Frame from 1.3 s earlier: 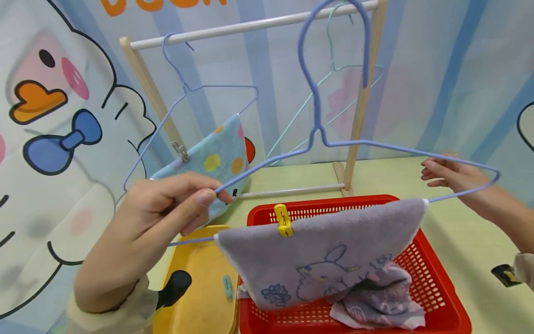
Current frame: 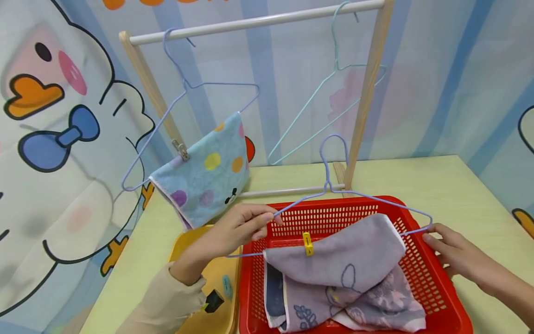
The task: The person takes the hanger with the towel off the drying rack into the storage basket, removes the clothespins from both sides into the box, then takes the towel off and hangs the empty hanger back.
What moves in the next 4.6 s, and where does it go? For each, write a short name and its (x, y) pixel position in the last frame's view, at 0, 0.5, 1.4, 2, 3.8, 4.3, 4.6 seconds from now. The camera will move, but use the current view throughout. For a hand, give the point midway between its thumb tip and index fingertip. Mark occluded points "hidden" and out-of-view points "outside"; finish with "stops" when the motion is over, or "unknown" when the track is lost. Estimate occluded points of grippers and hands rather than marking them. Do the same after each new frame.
blue wire hanger: (330, 210) (327, 211) (319, 216) stops
left hand: (274, 216) (279, 218) (276, 217) (279, 219) (314, 245) (312, 244) (311, 240)

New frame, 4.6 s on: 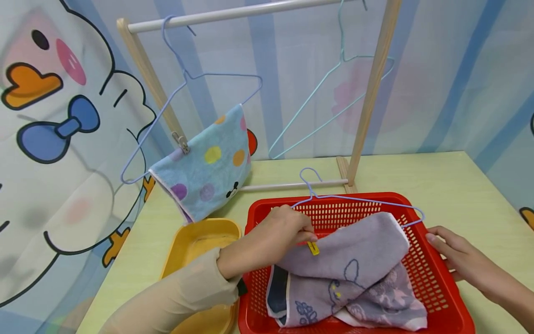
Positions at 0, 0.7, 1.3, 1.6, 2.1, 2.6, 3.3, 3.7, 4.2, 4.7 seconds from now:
yellow clothespin: (313, 247) (308, 239) (297, 229) (291, 228) (263, 223) (224, 222) (209, 241) (211, 256) (214, 267) (213, 273)
left hand: (312, 236) (307, 232) (299, 226) (292, 225) (269, 219) (233, 214) (219, 233) (221, 248) (221, 254) (221, 255)

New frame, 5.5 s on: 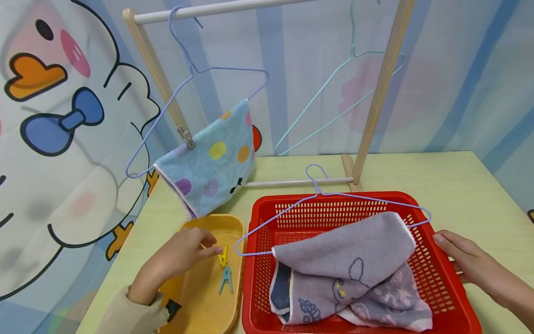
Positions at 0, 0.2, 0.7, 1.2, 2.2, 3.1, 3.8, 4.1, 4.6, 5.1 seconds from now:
blue wire hanger: (326, 212) (326, 212) (326, 212) (326, 212) (326, 212) (325, 213) (325, 213) (324, 214) (324, 200) (321, 189)
purple bunny towel: (340, 264) (340, 264) (340, 264) (340, 264) (340, 264) (338, 264) (339, 264) (337, 263) (324, 250) (330, 234)
left hand: (224, 241) (230, 230) (262, 211) (281, 205) (291, 200) (291, 204) (287, 207) (287, 207) (285, 206) (283, 204)
right hand: (416, 232) (416, 232) (415, 233) (417, 231) (399, 211) (347, 231) (347, 230) (346, 224) (347, 208) (351, 185)

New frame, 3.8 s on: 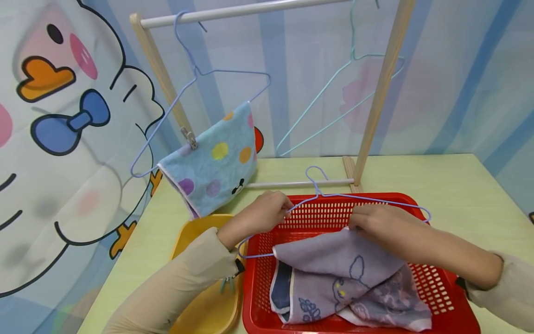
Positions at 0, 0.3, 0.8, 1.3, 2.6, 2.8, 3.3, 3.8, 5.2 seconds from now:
blue wire hanger: (325, 214) (325, 215) (324, 201) (321, 191) (336, 192) (338, 192) (343, 179) (337, 175) (290, 181)
purple bunny towel: (339, 264) (337, 263) (324, 250) (329, 234) (362, 228) (353, 235) (342, 257) (340, 263) (333, 267)
left hand: (288, 207) (288, 207) (286, 206) (284, 204) (297, 194) (298, 192) (294, 185) (286, 181) (240, 185)
right hand: (347, 230) (346, 224) (347, 209) (350, 186) (386, 157) (377, 167) (360, 192) (358, 214) (376, 213)

